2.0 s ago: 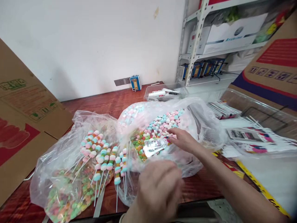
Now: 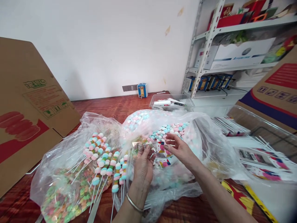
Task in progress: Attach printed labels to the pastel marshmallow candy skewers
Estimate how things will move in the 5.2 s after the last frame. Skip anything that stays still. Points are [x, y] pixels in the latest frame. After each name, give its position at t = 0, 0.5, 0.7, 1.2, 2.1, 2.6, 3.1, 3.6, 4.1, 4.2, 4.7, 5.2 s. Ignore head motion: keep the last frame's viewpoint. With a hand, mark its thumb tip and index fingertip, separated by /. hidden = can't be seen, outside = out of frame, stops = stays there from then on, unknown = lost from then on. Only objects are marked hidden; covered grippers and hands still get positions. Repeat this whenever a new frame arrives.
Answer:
printed clear candy wrapper: [148, 146] [149, 152] [151, 155] [150, 156] [147, 159] [147, 161] [150, 162] [148, 161] [149, 158] [149, 159] [150, 159] [151, 161]
left hand: [150, 145]/[148, 145] [151, 149]/[148, 151] [150, 150]/[149, 154] [140, 151]/[143, 155] [147, 154]/[147, 155] [148, 156]/[148, 156] [149, 157]/[150, 157] [151, 157]/[151, 159] [152, 155]/[151, 153] [151, 155]/[150, 153] [149, 155]/[149, 154] [152, 156]/[151, 154]
right hand: [164, 145]/[164, 136] [161, 150]/[165, 159] [160, 152]/[166, 163] [160, 167]/[158, 158] [156, 166]/[154, 160] [156, 170]/[152, 163] [160, 169]/[152, 165] [161, 164]/[155, 165] [162, 163]/[158, 163] [159, 166]/[156, 162] [160, 172]/[154, 164] [159, 162]/[157, 166]

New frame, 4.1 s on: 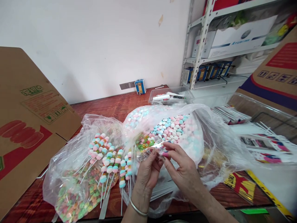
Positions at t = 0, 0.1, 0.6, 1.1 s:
right hand: [165, 157]/[161, 157] [162, 160]/[158, 157] [163, 166]/[156, 159] [161, 156]/[160, 160]

